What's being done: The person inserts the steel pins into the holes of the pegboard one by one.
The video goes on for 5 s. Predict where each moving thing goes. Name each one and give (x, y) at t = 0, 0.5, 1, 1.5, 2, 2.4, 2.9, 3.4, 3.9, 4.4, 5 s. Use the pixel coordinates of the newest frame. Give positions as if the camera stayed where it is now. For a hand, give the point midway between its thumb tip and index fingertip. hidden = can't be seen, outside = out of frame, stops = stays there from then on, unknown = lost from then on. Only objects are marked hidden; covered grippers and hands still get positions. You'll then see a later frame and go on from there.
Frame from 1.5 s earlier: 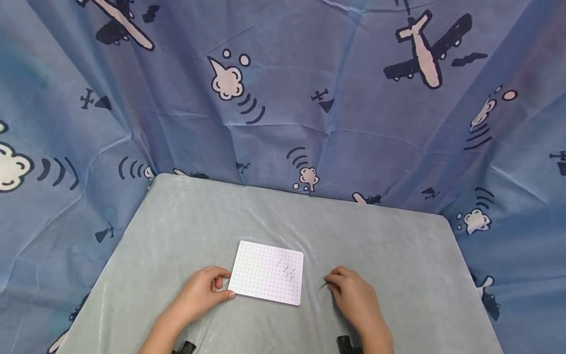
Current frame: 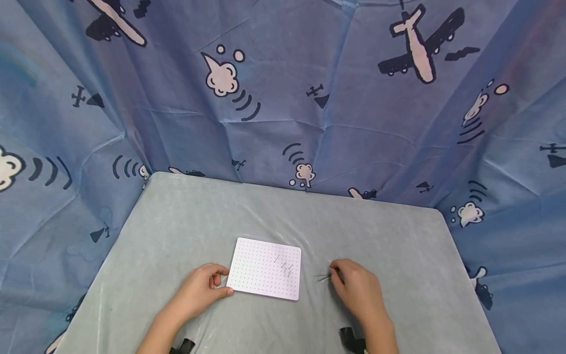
thin steel pin: (330, 270) (317, 269) (297, 267) (294, 269) stops
right hand: (341, 268) (328, 268) (310, 268) (306, 270) (306, 271) (304, 271) (305, 272) (326, 263) (339, 271) (337, 277) (336, 279)

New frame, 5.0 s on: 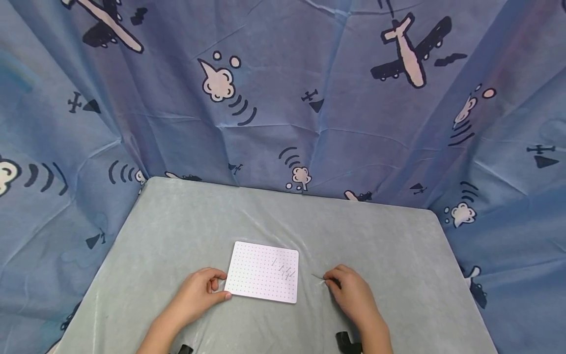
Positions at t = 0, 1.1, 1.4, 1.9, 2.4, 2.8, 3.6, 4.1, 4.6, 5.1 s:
thin steel pin: (324, 281) (322, 274) (317, 277) (298, 281) (291, 280) stops
right hand: (333, 281) (336, 277) (329, 280) (310, 281) (305, 278) (303, 280) (304, 281) (332, 272) (332, 279) (329, 277)

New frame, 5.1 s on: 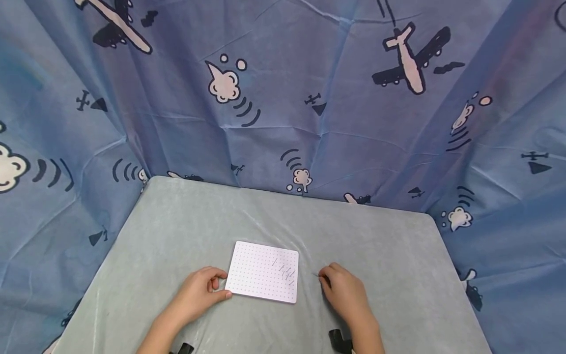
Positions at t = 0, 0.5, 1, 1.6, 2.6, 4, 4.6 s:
thin steel pin: (317, 275) (318, 274) (318, 275) (308, 261) (292, 262) stops
right hand: (329, 278) (331, 276) (336, 273) (319, 259) (305, 262) (328, 269) (330, 278)

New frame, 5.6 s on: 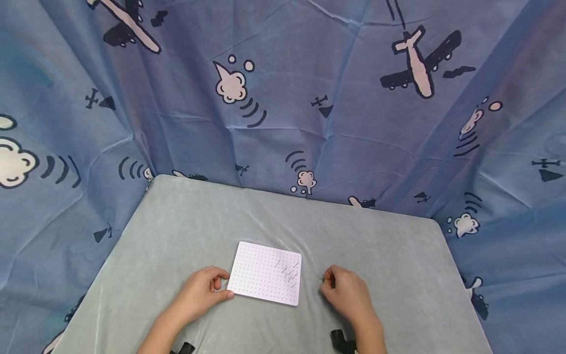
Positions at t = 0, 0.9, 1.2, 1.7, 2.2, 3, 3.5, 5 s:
thin steel pin: (322, 280) (310, 281) (301, 287) (292, 293) (292, 293) (293, 293) (293, 293) hidden
thin steel pin: hidden hidden hidden hidden hidden (324, 280) (325, 282) (299, 277)
right hand: (337, 282) (320, 281) (313, 288) (305, 295) (305, 294) (336, 280) (335, 283) (312, 277)

